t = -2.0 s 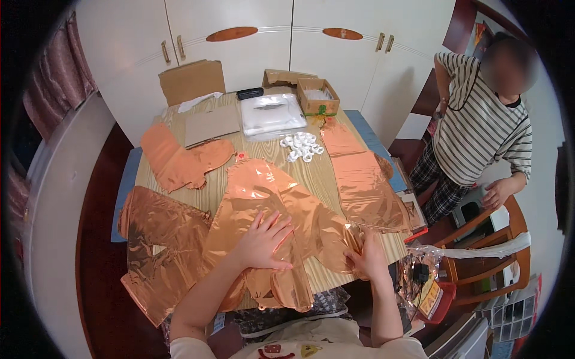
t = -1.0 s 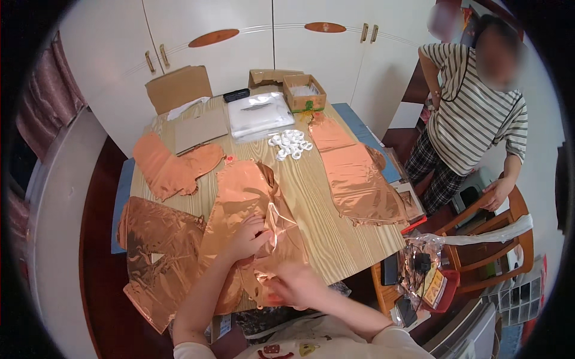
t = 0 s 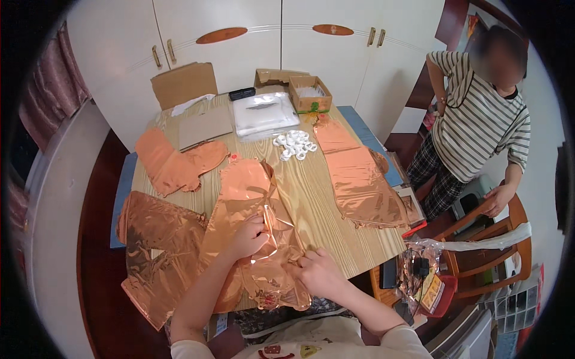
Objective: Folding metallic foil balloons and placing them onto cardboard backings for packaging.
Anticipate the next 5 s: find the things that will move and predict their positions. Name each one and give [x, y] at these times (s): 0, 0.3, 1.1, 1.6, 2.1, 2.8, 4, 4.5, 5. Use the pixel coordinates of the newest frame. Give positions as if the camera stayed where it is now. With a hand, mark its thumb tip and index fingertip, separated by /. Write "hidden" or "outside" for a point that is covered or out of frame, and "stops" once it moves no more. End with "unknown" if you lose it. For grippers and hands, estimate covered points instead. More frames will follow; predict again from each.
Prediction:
left hand: [265, 236]/[266, 236] [266, 236]/[266, 235] [268, 234]/[268, 233] [265, 227]/[266, 221] [256, 212]/[256, 197] [280, 236]/[278, 207] [279, 241]/[275, 212] [278, 240]/[284, 218] [280, 232]/[287, 215]
right hand: [298, 275]/[286, 264] [295, 282]/[283, 270] [302, 256]/[295, 237] [295, 258]/[289, 238] [293, 258]/[288, 238] [278, 284]/[275, 257] [289, 284]/[274, 271] [305, 262]/[294, 249] [307, 262]/[298, 250]

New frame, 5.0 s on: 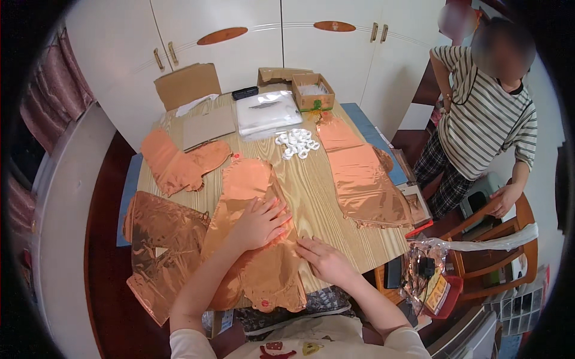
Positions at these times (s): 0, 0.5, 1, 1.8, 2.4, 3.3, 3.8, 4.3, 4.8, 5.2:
rose-gold foil balloon: [255, 230] [258, 228] [260, 229] [263, 232] [260, 227] [263, 228] [268, 230] [266, 233] [264, 241] [270, 237]
left hand: [283, 230]/[289, 214] [287, 228]/[290, 206] [287, 216]/[279, 172] [289, 210]/[277, 167] [272, 164]/[256, 145] [250, 245]/[244, 222] [253, 245]/[252, 224] [243, 253]/[232, 229] [226, 311]/[231, 311] [297, 280]/[290, 275]
right hand: [309, 261]/[299, 249] [309, 262]/[301, 253] [311, 262]/[302, 255] [318, 258]/[301, 252] [319, 260]/[303, 253] [293, 215]/[292, 197] [286, 221]/[289, 195] [276, 234]/[275, 205] [276, 244]/[273, 211] [280, 229]/[278, 213]

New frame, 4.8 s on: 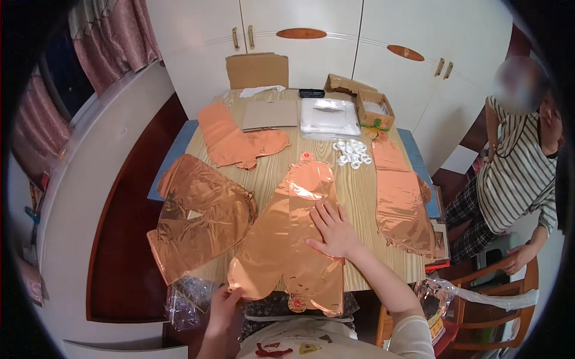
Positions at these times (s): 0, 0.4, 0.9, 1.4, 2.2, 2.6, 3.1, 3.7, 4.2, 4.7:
rose-gold foil balloon: [298, 233] [307, 231] [312, 229] [311, 229] [313, 230] stops
left hand: [240, 289]/[244, 290] [320, 276]/[315, 271] [311, 267]/[312, 252] [293, 228]/[287, 199] [295, 215]/[288, 179] unknown
right hand: [308, 240]/[315, 208] [317, 227]/[319, 211] [317, 238]/[312, 225] [317, 242]/[313, 229] [314, 240]/[306, 225] [295, 259]/[288, 241] [290, 284]/[284, 264] [320, 289]/[319, 268] [321, 287]/[320, 265] [348, 300]/[356, 291]

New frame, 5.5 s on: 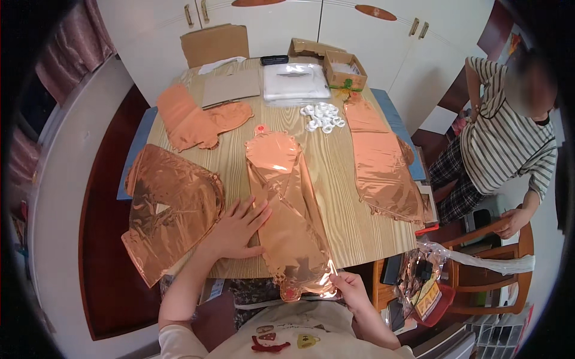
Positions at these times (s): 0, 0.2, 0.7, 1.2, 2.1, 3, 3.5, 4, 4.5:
left hand: [264, 251]/[269, 208] [265, 251]/[269, 208] [265, 250]/[268, 209] [268, 220]/[256, 175] unknown
right hand: [331, 274]/[326, 282] [332, 275]/[327, 283] [311, 271]/[309, 256] [289, 269]/[280, 246] [283, 262]/[263, 250] [281, 272]/[264, 259] stops

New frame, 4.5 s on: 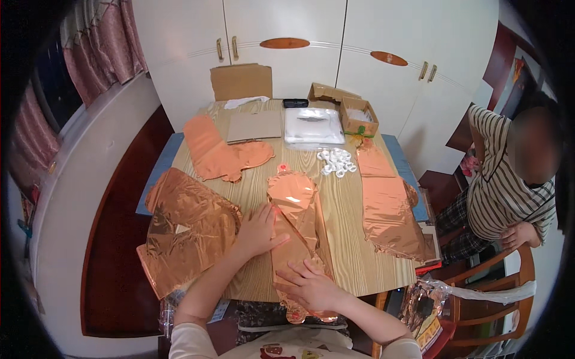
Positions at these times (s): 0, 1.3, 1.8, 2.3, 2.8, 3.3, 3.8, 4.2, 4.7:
left hand: [284, 235]/[272, 209] [271, 247]/[265, 198] [298, 257]/[287, 218] [299, 260]/[291, 221] [298, 261]/[298, 229] stops
right hand: [291, 297]/[276, 284] [285, 294]/[270, 278] [313, 237]/[314, 212] [306, 230]/[308, 207] [304, 231]/[303, 210] [306, 204]/[305, 189] [316, 241]/[311, 222] [328, 267]/[321, 249] [330, 286]/[323, 272]

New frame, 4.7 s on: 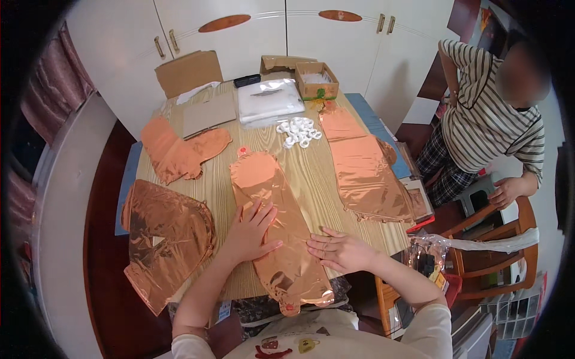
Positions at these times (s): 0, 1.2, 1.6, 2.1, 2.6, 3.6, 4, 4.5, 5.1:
left hand: [279, 242]/[273, 209] [294, 203]/[285, 182] [296, 208]/[280, 170] [294, 208]/[276, 161] [296, 207]/[276, 161] [216, 128]/[207, 122] [207, 132]/[205, 129] [198, 125]/[198, 125] [206, 147]/[204, 131]
right hand: [321, 263]/[311, 250] [324, 263]/[311, 252] [323, 261]/[311, 253] [316, 232]/[302, 220] [331, 255]/[315, 250] [329, 266]/[315, 259] unknown

